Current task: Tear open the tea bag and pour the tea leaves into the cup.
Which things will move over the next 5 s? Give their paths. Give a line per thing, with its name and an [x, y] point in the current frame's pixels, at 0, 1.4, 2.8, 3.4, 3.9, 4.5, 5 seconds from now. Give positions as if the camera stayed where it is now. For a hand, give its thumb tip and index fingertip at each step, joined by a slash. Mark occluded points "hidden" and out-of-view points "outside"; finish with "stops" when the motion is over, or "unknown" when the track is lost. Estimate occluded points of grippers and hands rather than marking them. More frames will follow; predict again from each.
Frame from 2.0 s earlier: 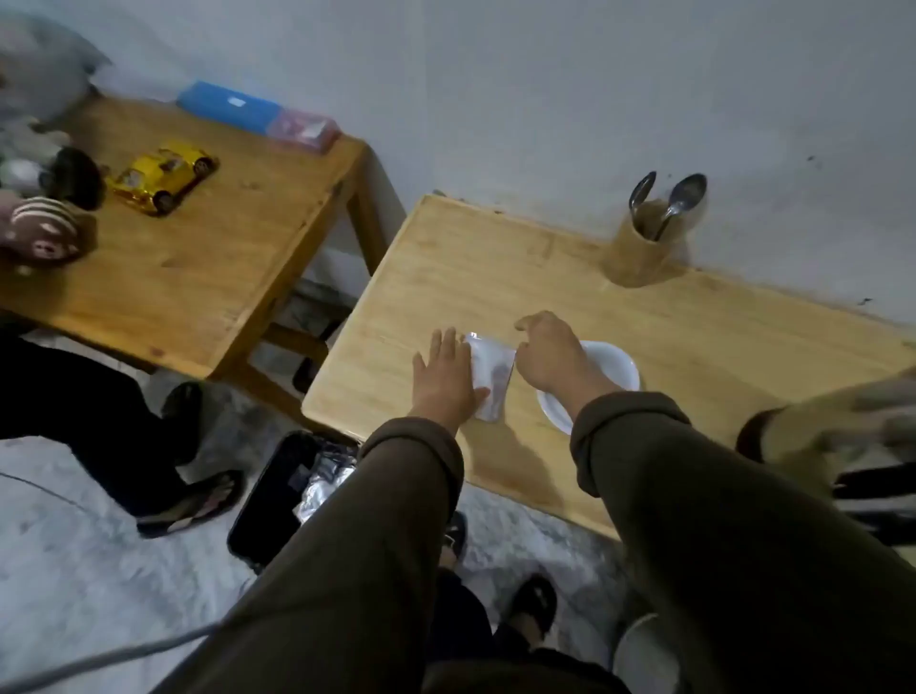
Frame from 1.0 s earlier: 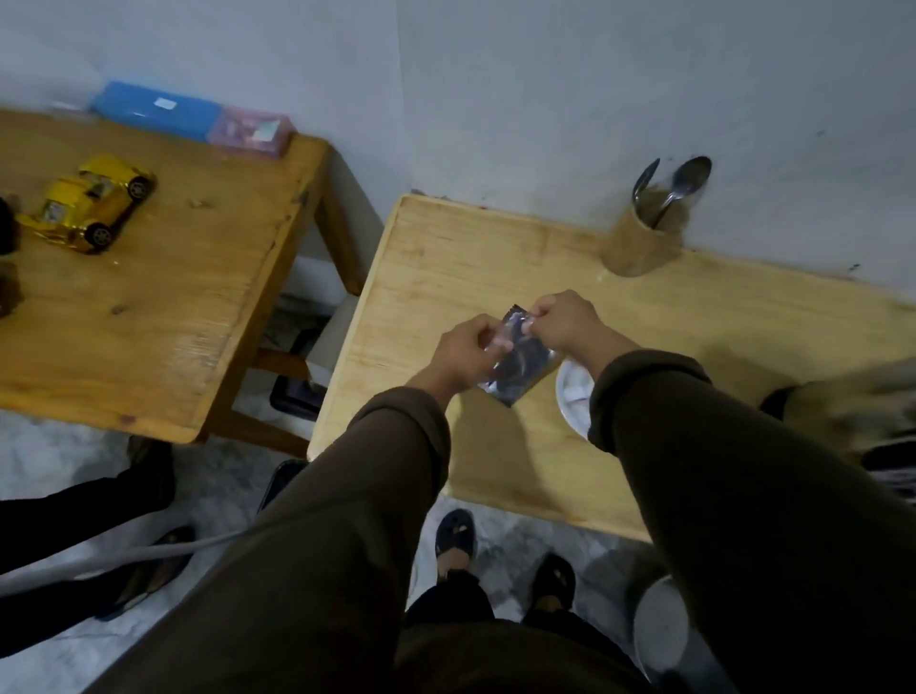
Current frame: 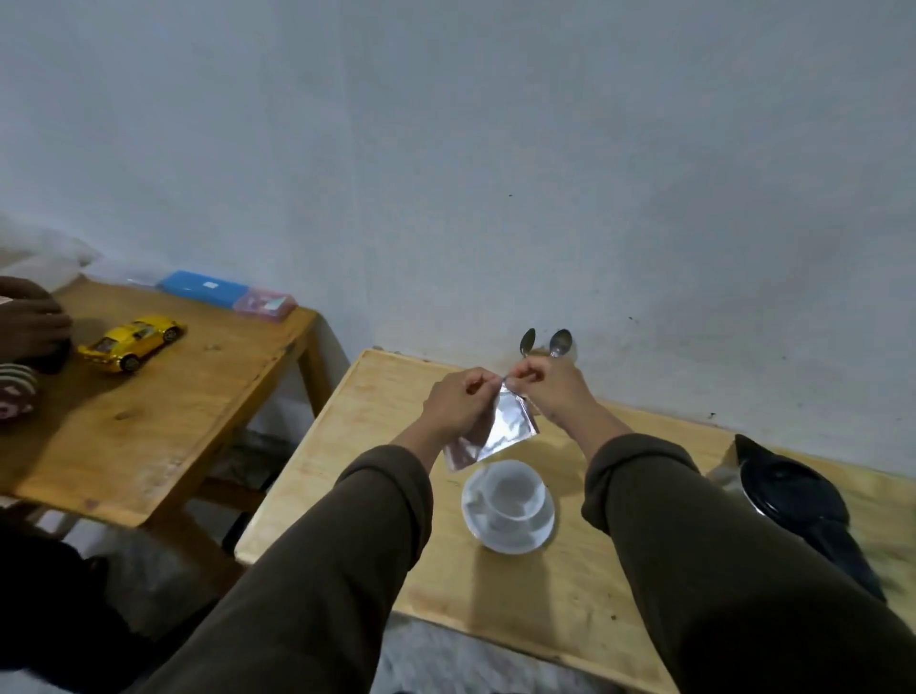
silver foil tea sachet: [494, 424] [466, 392] [511, 499] [511, 476] [513, 474] [511, 475] [513, 467]
left hand: [498, 378]/[502, 387] [448, 352]/[466, 355] [502, 473]/[476, 478] [467, 445]/[485, 461] [489, 461]/[499, 471] [495, 460]/[503, 459] [500, 452]/[501, 455]
right hand: [509, 383]/[510, 379] [510, 393]/[511, 396] [524, 521]/[528, 501] [541, 483]/[540, 505] [528, 484]/[541, 495] [522, 480]/[532, 487] [526, 474]/[532, 486]

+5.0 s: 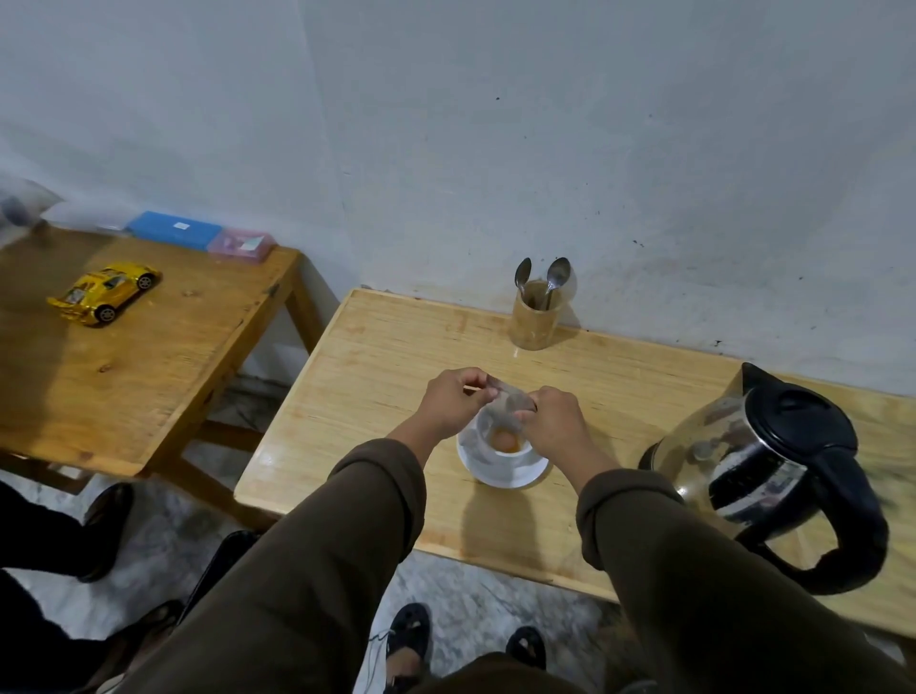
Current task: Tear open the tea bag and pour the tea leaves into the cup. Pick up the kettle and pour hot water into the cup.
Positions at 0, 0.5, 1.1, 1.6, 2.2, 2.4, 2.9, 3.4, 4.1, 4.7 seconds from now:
silver foil tea sachet: [507, 405] [510, 413] [433, 399] [420, 427] stops
steel electric kettle with black handle: [763, 469] [763, 469] [763, 469] [763, 469] [763, 469] [763, 469] [742, 464] [731, 456] [641, 459] [637, 456]
left hand: [493, 391]/[494, 394] [490, 403]/[489, 413] [409, 410]/[412, 405] [390, 442]/[402, 433] [468, 460]/[446, 426] [497, 480]/[478, 447] [512, 498]/[481, 458] [494, 478]/[484, 477] [496, 454]/[457, 435] [510, 448]/[462, 426]
right hand: [520, 412]/[526, 423] [525, 428]/[507, 379] [441, 419]/[458, 383] [427, 424]/[437, 406] [523, 425]/[516, 410] [610, 446]/[602, 426] [826, 522]/[852, 466] [833, 513]/[833, 491] [736, 447]/[724, 426] [697, 421]/[683, 407]

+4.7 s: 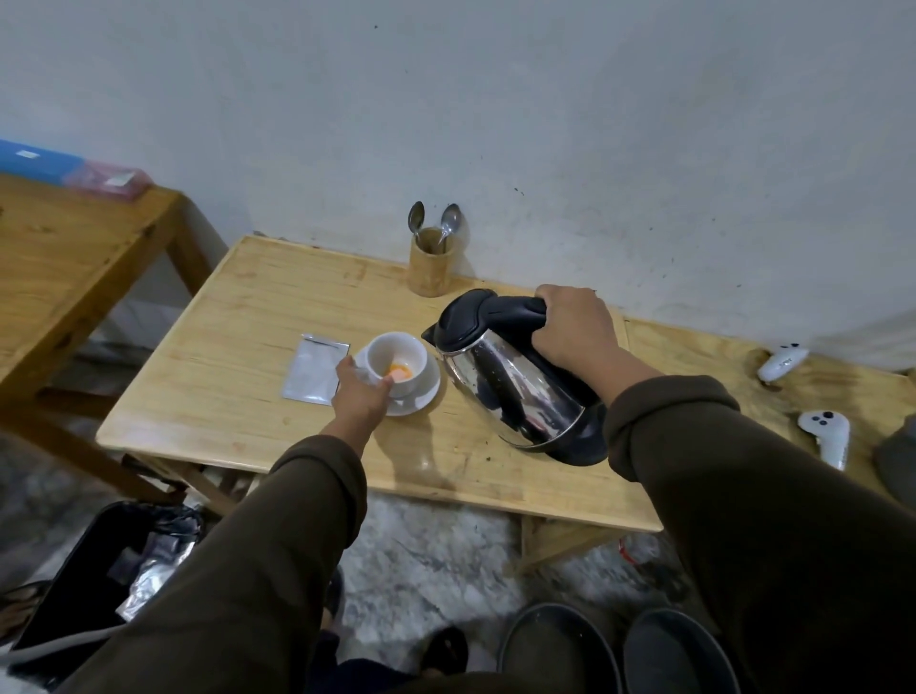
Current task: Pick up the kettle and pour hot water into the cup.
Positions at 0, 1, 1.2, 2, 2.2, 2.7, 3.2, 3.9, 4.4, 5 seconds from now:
steel electric kettle with black handle: [511, 375] [514, 377] [514, 376] [511, 374] [510, 373] [513, 372] [535, 360] [617, 381] [615, 385] [604, 389]
left hand: [396, 372]/[351, 357] [391, 376]/[353, 359] [391, 378]/[352, 359] [390, 378]/[352, 360] [390, 378]/[352, 360] [392, 378]/[352, 359] [388, 393]/[347, 366] [403, 419]/[396, 422] [405, 425]/[399, 425] [400, 417]/[391, 416]
right hand: [548, 327]/[538, 317] [543, 319]/[529, 304] [545, 319]/[532, 305] [537, 317]/[525, 302] [536, 315]/[524, 300] [542, 313]/[528, 299] [592, 335]/[588, 316] [671, 409]/[674, 394] [664, 419]/[669, 405] [623, 437]/[686, 425]

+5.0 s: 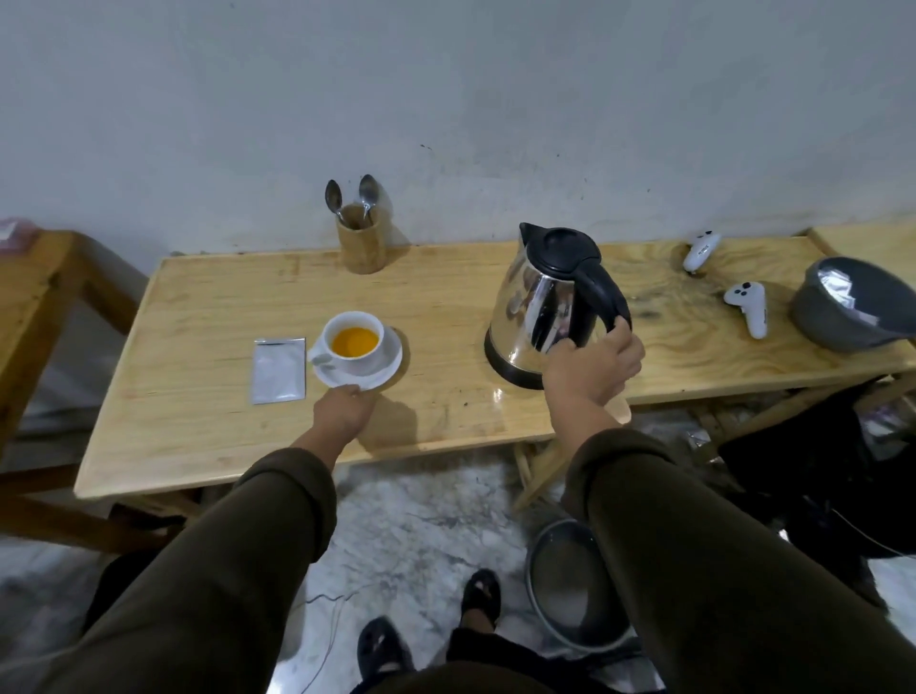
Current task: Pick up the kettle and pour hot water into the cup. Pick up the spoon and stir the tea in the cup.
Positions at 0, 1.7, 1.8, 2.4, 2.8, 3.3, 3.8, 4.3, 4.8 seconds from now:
metal spoon: [339, 215] hidden [343, 215] [328, 190] [359, 279] [367, 337] [353, 322] [361, 318] [347, 320]
left hand: [373, 387]/[365, 390] [320, 348]/[321, 347] stops

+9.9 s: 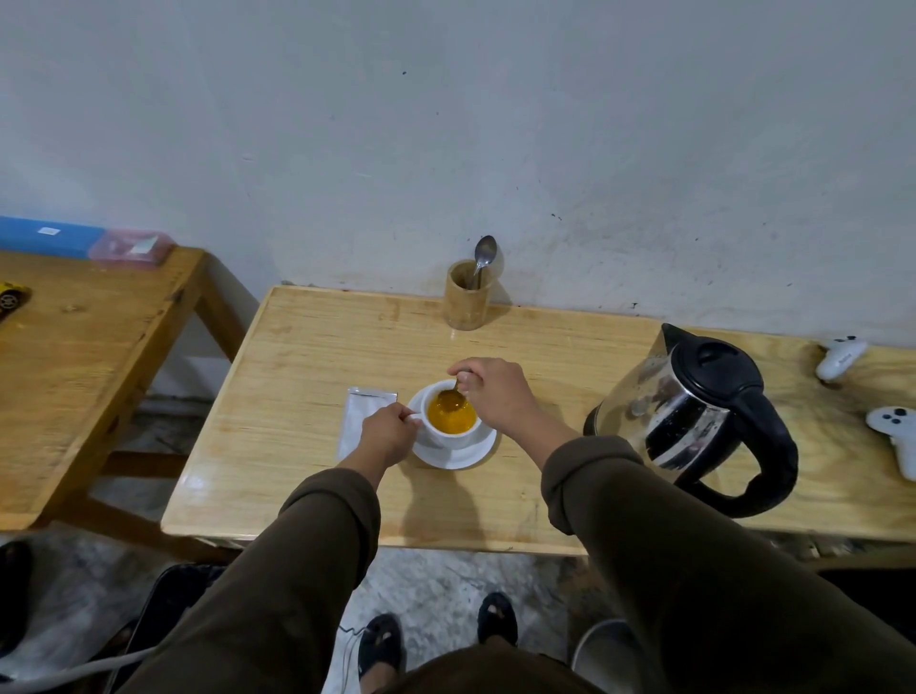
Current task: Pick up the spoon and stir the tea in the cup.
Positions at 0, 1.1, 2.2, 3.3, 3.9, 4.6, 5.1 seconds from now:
metal spoon: [458, 385] [453, 388] [455, 394] [467, 418] [477, 451] [504, 444] [520, 441]
left hand: [414, 413]/[411, 416] [414, 413]/[412, 417] [413, 414]/[413, 418] [419, 413]/[414, 420] [417, 412]/[415, 419] [416, 415]/[414, 420] [417, 437]/[414, 421]
right hand: [467, 371]/[452, 375] [460, 372]/[445, 380] [457, 379]/[442, 384] [483, 408]/[472, 410] [500, 482]/[491, 474] [510, 480]/[516, 475] [524, 463]/[524, 462]

